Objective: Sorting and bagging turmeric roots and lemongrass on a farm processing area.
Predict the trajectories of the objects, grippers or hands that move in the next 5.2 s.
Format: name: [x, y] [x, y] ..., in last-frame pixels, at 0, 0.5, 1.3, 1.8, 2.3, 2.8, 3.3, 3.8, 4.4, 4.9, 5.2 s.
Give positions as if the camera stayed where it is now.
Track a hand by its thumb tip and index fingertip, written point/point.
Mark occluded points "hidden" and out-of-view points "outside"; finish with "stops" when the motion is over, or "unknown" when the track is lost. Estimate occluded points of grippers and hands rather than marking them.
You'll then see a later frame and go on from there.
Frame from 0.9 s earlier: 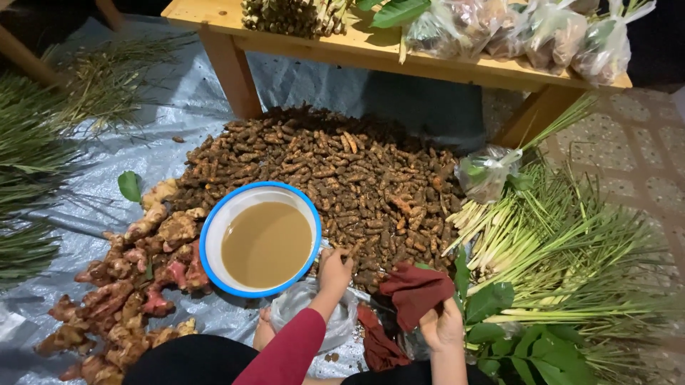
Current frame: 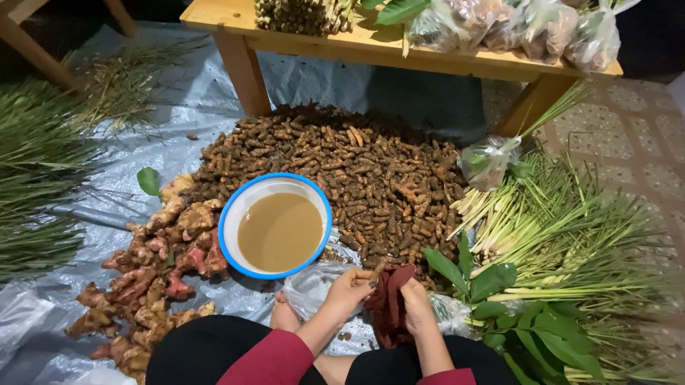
small brown turmeric root: [379, 269] [375, 282] [379, 274] [375, 283] [378, 275] [378, 277] [380, 275] [384, 274] [376, 282] [370, 272] [373, 276]
right hand: [399, 277]/[390, 280] [386, 284]/[383, 282] [396, 276]/[388, 276] [391, 282]/[384, 276] [393, 277]/[385, 277] [387, 280]/[382, 273] [390, 278]/[384, 271] [398, 273]/[390, 271] [392, 276]/[387, 274] [383, 282]/[382, 278] [384, 283]/[378, 278]

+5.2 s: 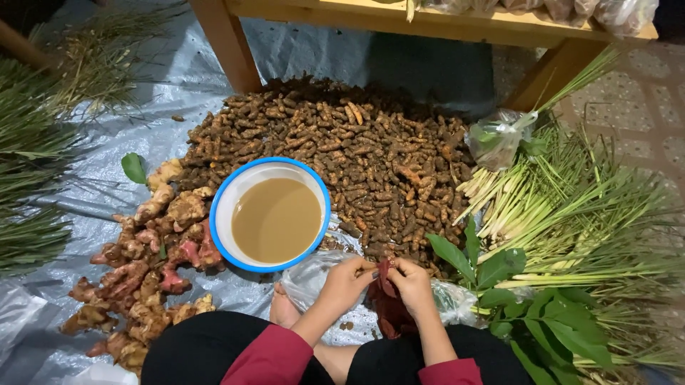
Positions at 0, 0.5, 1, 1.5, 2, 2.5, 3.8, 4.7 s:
dark red cloth: [387, 291] [394, 282] [386, 286] [389, 294] [384, 314] [392, 306] [391, 308] [387, 300]
small brown turmeric root: [378, 266] [384, 268] [376, 262] [380, 276] [373, 286] [380, 300] [374, 296] [373, 297]
left hand: [375, 275]/[372, 273] [374, 274]/[376, 268] [372, 269]/[370, 264] [372, 288]/[376, 280] [373, 291]/[368, 288] [370, 301]/[368, 294] [368, 302]/[368, 295] [371, 292]/[374, 293]
right hand: [389, 272]/[383, 267] [407, 256]/[400, 252] [391, 262]/[386, 257] [395, 269]/[388, 266] [382, 296]/[381, 299] [404, 278]/[400, 279] [396, 287]/[397, 283] [392, 289]/[391, 277]

